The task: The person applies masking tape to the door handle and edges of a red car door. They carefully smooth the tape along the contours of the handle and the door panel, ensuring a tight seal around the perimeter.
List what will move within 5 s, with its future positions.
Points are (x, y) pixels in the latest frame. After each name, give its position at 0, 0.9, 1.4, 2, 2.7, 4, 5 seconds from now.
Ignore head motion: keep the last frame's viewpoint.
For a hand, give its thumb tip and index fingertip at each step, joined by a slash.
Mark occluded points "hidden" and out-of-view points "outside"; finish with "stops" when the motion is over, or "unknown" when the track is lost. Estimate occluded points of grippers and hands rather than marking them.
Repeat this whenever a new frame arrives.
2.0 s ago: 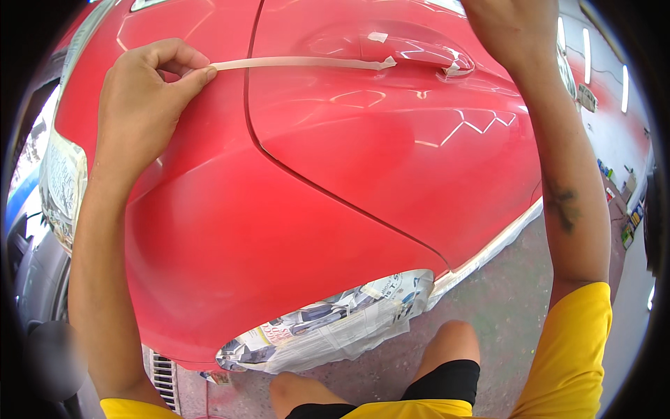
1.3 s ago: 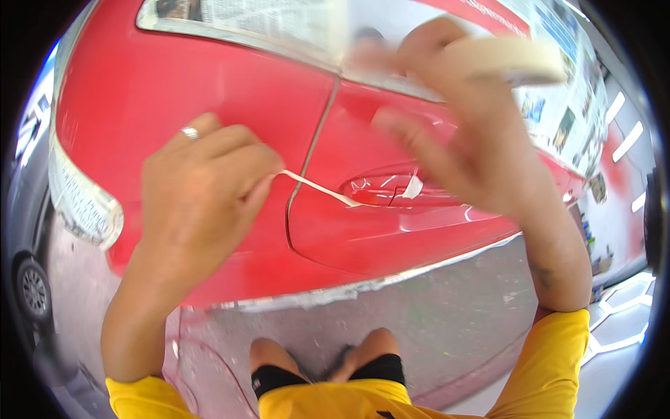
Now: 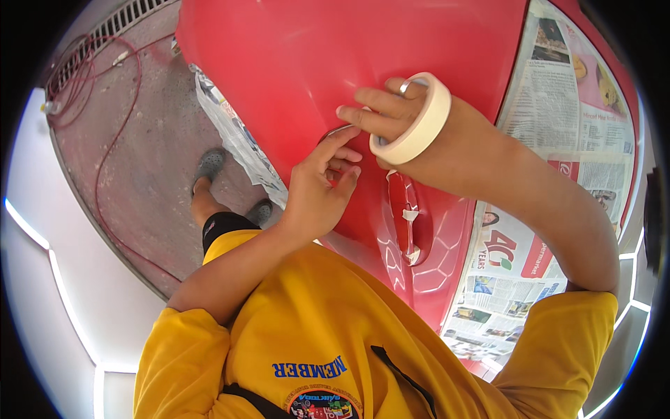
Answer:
roll of cream masking tape: (412, 119) (514, 187) (389, 84) (514, 191) (479, 255) (438, 269) (426, 264)
short strip of masking tape: hidden (420, 177) (385, 166) (420, 177) (409, 188) (404, 195) (400, 198)
left hand: (358, 173)/(355, 137) (392, 189)/(389, 174) (390, 184)/(390, 176) (387, 186)/(388, 175) (381, 183)/(382, 166) (378, 178)/(386, 165) (372, 178)/(392, 174)
right hand: (392, 147)/(366, 128) (468, 181)/(465, 177) (370, 116)/(358, 107) (466, 176)/(465, 168) (436, 223)/(441, 215) (417, 233)/(423, 229) (410, 228)/(415, 230)

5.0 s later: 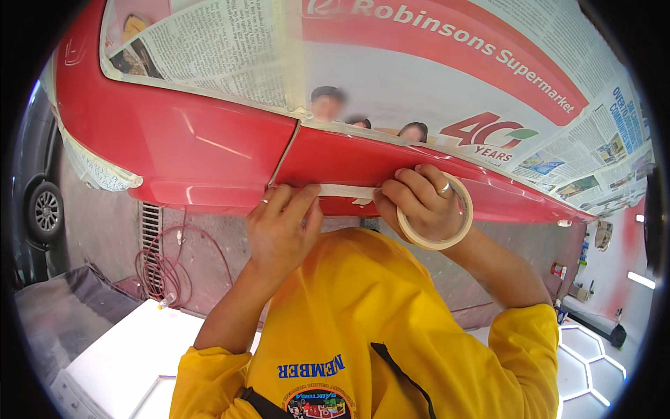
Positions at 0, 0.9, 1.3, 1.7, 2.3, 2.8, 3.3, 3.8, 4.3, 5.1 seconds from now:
roll of cream masking tape: (434, 212) (433, 210) (438, 209) (437, 210) (432, 213) (438, 218) (492, 260) (490, 253) (480, 251) (483, 243)
short strip of masking tape: (347, 191) (347, 191) (346, 191) (351, 191) (356, 192) (351, 191) (343, 191) (337, 188) (331, 186) (336, 192)
left hand: (312, 203)/(316, 188) (313, 216)/(319, 184) (311, 213)/(313, 187) (321, 208)/(325, 188) (332, 214)/(345, 189) (344, 218)/(359, 188) (346, 217)/(362, 190) (333, 225)/(341, 196) (345, 213)/(352, 190) (354, 232)/(355, 188)
right hand: (388, 196)/(388, 197) (388, 195)/(388, 194) (390, 195)/(390, 196) (392, 198)/(392, 198) (390, 198)/(390, 195) (403, 203)/(400, 196) (451, 235)/(460, 225) (449, 234)/(458, 225) (437, 234)/(446, 226) (438, 240)/(447, 229)

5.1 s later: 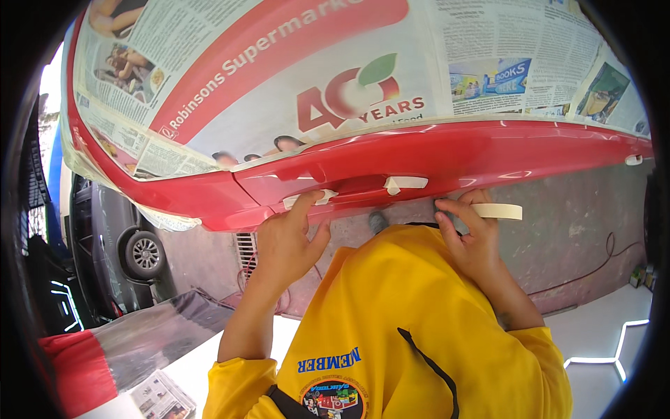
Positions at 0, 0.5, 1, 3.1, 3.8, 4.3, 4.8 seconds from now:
roll of cream masking tape: (496, 213) (447, 227) (402, 242) (416, 258) (439, 264) (453, 266) (457, 277)
left hand: (330, 228)/(323, 190) (311, 231)/(292, 207) (307, 232)/(323, 196) (335, 225)/(342, 203) (355, 224)/(367, 209) (439, 288)/(441, 257) (442, 292)/(437, 274)
right hand: (439, 219)/(439, 206) (393, 227)/(377, 211) (359, 243)/(347, 229) (364, 253)/(357, 241) (427, 273)/(455, 230) (443, 294)/(450, 227) (455, 301)/(439, 251)

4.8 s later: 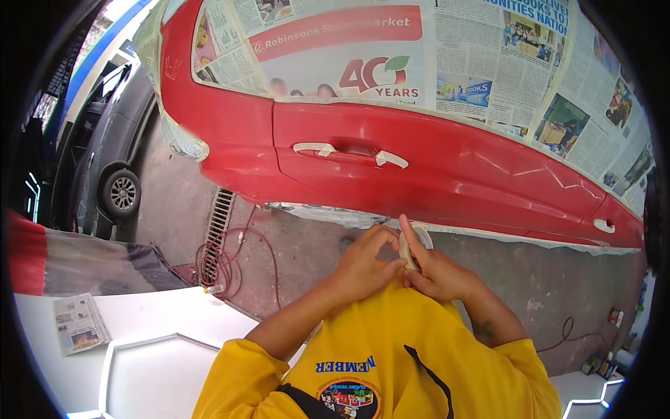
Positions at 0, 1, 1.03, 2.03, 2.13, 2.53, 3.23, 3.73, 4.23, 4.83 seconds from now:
roll of cream masking tape: (415, 247) (434, 200) (434, 197) (421, 179) (422, 179) (422, 180) (426, 186) stops
long strip of masking tape: hidden (353, 176) (350, 172) (349, 162) (350, 161) (349, 161) (350, 164) (353, 165) (354, 165) (363, 165)
left hand: (399, 261)/(398, 241) (313, 171)/(310, 173) (306, 167)/(304, 169) (297, 159)/(295, 159) (297, 159)/(295, 158) (298, 157)/(296, 159) (324, 180)/(295, 154) (314, 187)/(302, 154) (334, 190)/(328, 159) (361, 192)/(372, 163)
right hand: (409, 274)/(404, 215) (419, 209)/(412, 189) (421, 206)/(414, 188) (418, 185)/(411, 174) (418, 185)/(411, 174) (420, 186)/(411, 173) (424, 197)/(412, 179) stops

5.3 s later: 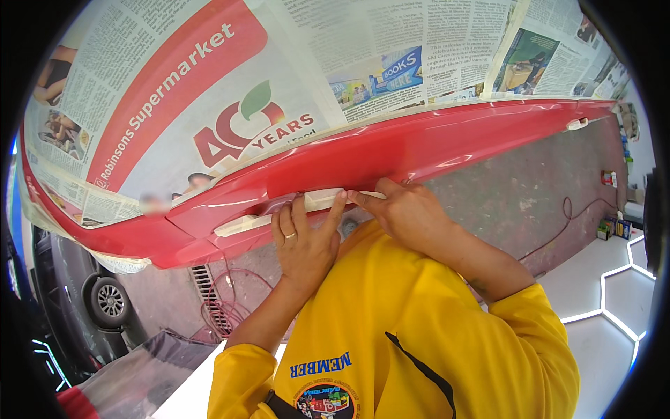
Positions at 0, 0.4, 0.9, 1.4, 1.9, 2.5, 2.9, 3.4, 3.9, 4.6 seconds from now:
roll of cream masking tape: (374, 197) (372, 197) (416, 223) (411, 168) (417, 178) (399, 202) (401, 200) (356, 242) (317, 259) (384, 223)
left hand: (327, 227)/(339, 193) (325, 224)/(342, 187) (318, 232)/(319, 210) (321, 199)/(309, 188) (319, 216)/(308, 193) (292, 233)/(265, 213) (273, 234)/(227, 229) (285, 229)/(256, 208) (288, 257)/(292, 247) (236, 233)/(240, 232)
right hand: (378, 213)/(354, 193) (373, 212)/(355, 195) (427, 226)/(423, 204) (339, 197)/(356, 170) (342, 202)/(349, 182) (356, 212)/(327, 198) (368, 214)/(335, 203) (358, 247)/(339, 218) (334, 275)/(297, 220) (375, 233)/(364, 211)

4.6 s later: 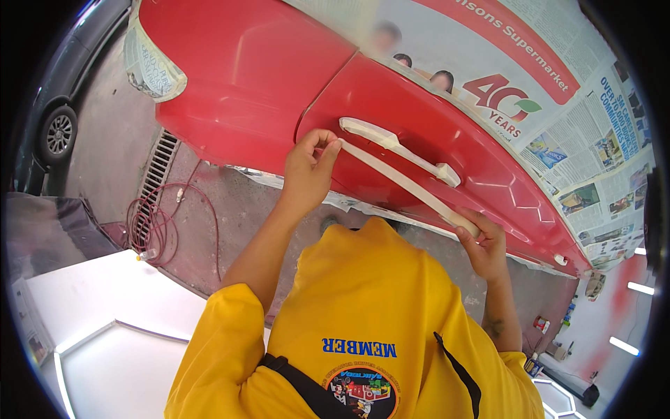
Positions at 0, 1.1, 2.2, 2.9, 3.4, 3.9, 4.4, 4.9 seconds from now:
roll of cream masking tape: (468, 225) (456, 211) (452, 215) (453, 198) (452, 201) (451, 198) (457, 204) (452, 191)
long strip of masking tape: (400, 180) (397, 162) (398, 169) (402, 159) stops
left hand: (335, 141)/(334, 144) (337, 125)/(337, 127) (352, 167)/(339, 125) (352, 170)/(332, 123) (374, 174)/(343, 127) (408, 203)/(421, 170) (411, 201)/(427, 172) (431, 176)/(420, 170)
right hand: (455, 229)/(457, 208) (455, 213)/(456, 196) (443, 227)/(442, 210) (454, 209)/(449, 189) (448, 210)/(443, 189) (446, 206)/(443, 186) (455, 215)/(454, 195) (452, 205)/(447, 183)

